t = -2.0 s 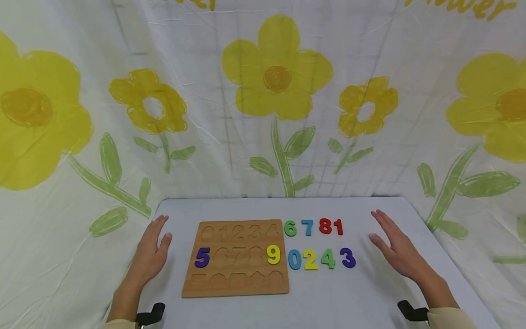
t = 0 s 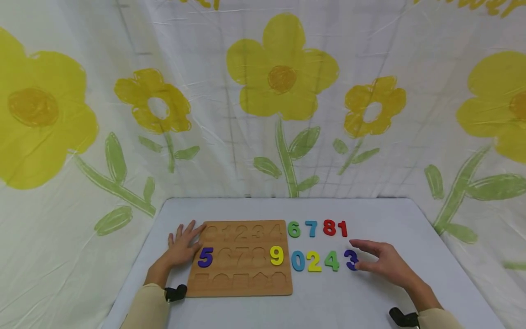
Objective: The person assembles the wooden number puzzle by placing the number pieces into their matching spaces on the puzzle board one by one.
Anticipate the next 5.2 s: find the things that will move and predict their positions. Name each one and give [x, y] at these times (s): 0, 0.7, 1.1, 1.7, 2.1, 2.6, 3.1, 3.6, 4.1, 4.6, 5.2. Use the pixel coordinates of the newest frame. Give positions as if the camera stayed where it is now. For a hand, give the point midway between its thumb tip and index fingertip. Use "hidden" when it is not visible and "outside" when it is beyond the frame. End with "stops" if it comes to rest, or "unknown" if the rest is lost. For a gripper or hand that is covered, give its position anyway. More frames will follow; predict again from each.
purple number 3 piece: [352, 260] [353, 260] [353, 258] [349, 248] [335, 232] [305, 216] [278, 214] [264, 220] [258, 228] stops
right hand: [348, 254] [347, 259] [347, 258] [345, 247] [332, 232] [302, 216] [275, 213] [260, 220] [253, 228] stops

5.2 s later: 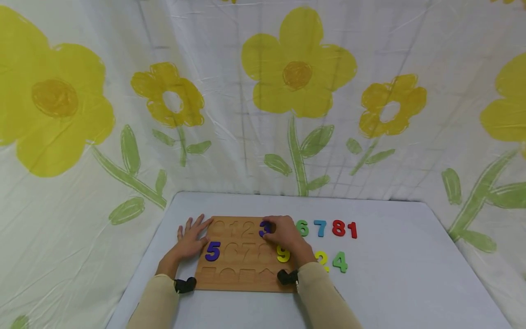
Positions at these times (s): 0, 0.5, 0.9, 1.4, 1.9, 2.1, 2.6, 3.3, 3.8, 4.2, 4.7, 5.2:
green number 4 piece: [340, 261] [340, 261] [340, 261] [340, 261] [340, 261] [340, 261] [340, 261] [340, 261] [341, 253] [335, 236] [317, 218] [302, 216]
right hand: [259, 228] [267, 224] [290, 231] [320, 241] [340, 252] [342, 255] [339, 260] [337, 262] [341, 253] [334, 236] [316, 220] [300, 216]

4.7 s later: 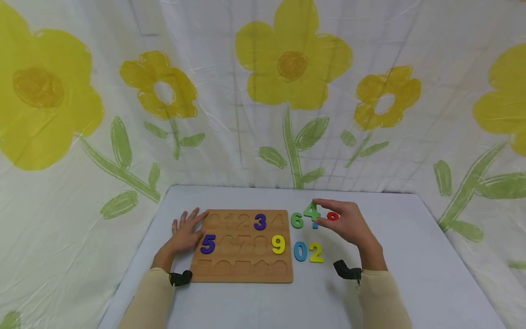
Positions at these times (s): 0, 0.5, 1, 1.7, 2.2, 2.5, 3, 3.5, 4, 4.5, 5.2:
green number 4 piece: [311, 211] [297, 209] [285, 211] [278, 218] stops
right hand: [311, 212] [295, 210] [283, 212] [276, 218] [274, 223] [277, 222] [294, 224] [308, 236] [313, 249] stops

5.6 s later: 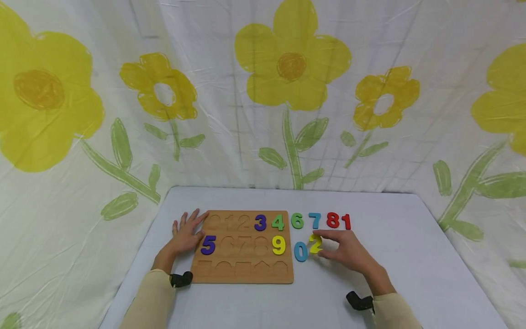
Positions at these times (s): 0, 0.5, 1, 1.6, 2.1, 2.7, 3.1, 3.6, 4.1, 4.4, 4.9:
yellow number 2 piece: [316, 244] [295, 225] [274, 210] [247, 209] [240, 216] [243, 221] stops
right hand: [312, 244] [291, 226] [271, 211] [244, 209] [237, 215] [238, 221] [237, 222] [246, 221] [270, 228] [284, 235] [301, 245]

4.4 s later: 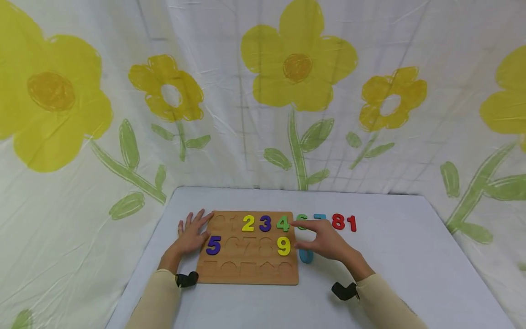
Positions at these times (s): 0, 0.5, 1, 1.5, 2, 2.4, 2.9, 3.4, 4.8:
blue number 0 piece: [307, 255] [307, 255] [307, 255] [306, 253] [306, 252] [305, 246] [283, 229] [262, 220] [220, 222]
right hand: [289, 235] [306, 246] [305, 250] [301, 252] [299, 252] [301, 246] [279, 230] [256, 220] [214, 220]

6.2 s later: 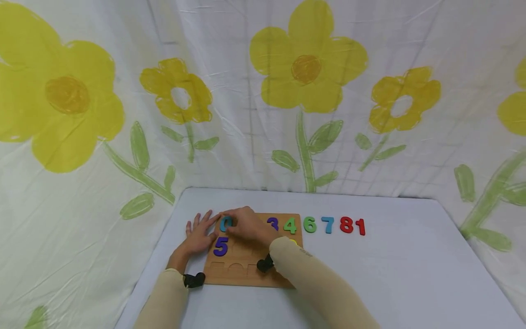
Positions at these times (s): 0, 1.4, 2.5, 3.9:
right hand: [220, 221] [324, 227] [368, 227] [357, 226]

